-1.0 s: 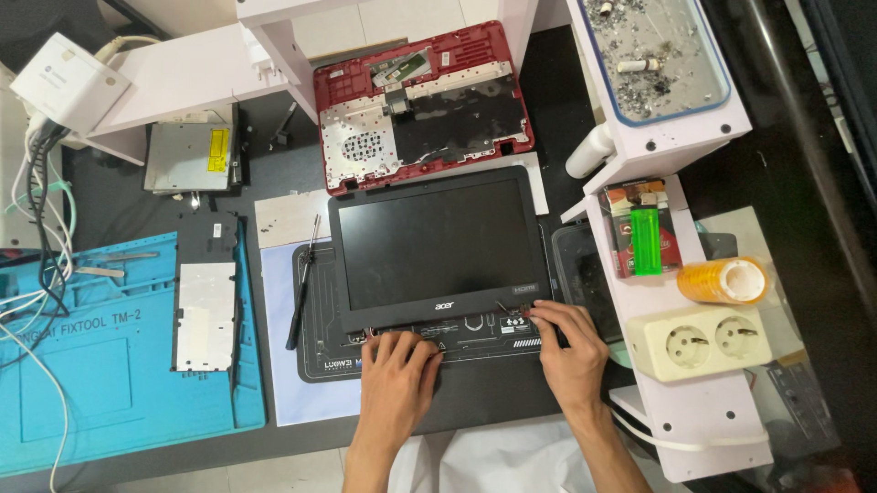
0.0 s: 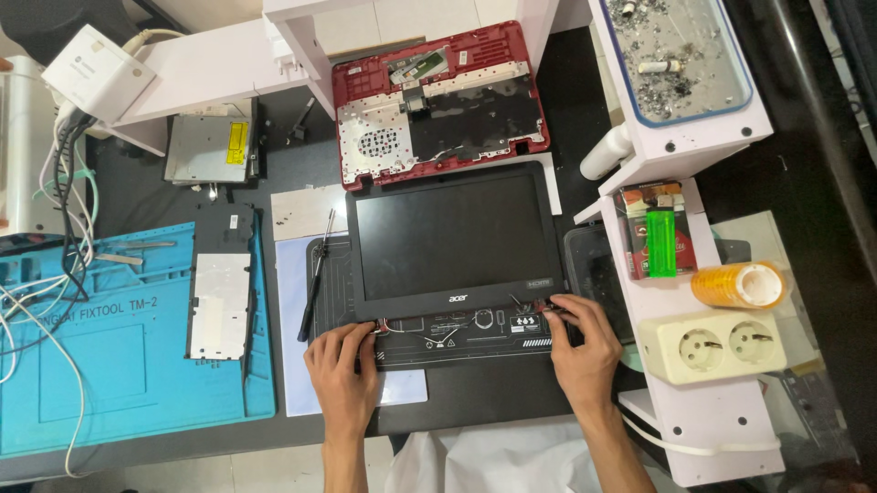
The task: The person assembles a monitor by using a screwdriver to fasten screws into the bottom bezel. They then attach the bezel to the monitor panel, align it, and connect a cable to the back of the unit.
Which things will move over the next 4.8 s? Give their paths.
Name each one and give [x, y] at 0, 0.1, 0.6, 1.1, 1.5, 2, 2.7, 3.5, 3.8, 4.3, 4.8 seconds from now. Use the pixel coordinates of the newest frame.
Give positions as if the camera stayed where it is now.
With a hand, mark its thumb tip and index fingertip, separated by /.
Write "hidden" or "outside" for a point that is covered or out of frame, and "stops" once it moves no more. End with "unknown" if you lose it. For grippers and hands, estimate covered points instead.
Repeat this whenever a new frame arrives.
right hand: [550, 312]/[557, 295] [550, 310]/[558, 293] [519, 352]/[525, 342] [528, 340]/[529, 333] [526, 339]/[529, 332] [520, 355]/[520, 341] [526, 350]/[534, 347] [574, 303]/[572, 295] [567, 301]/[567, 291] [572, 300]/[577, 285] [572, 303]/[575, 289]

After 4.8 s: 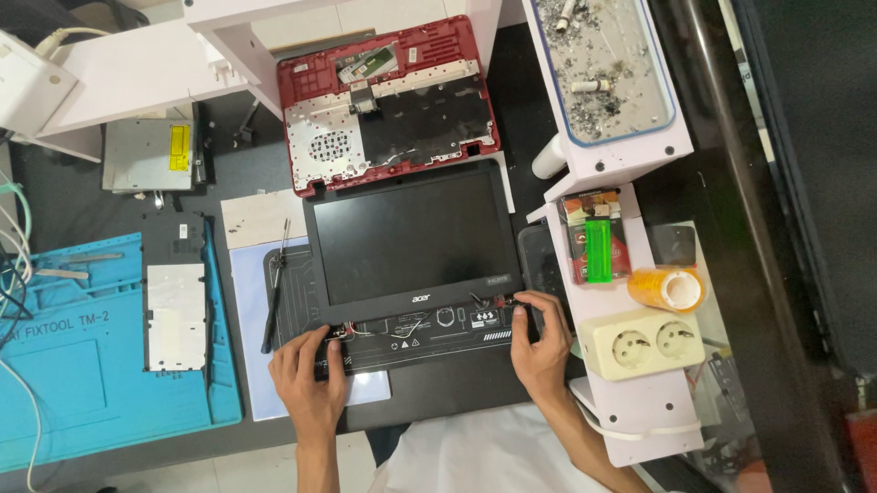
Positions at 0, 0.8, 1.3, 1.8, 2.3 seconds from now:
left hand: [335, 343]/[325, 330] [331, 349]/[327, 337] [360, 357]/[348, 336] [402, 374]/[393, 370] [395, 382]/[384, 378]
right hand: [521, 307]/[523, 295] [525, 311]/[522, 301] [521, 317]/[521, 306] [443, 329]/[438, 314] [442, 327]/[438, 318]

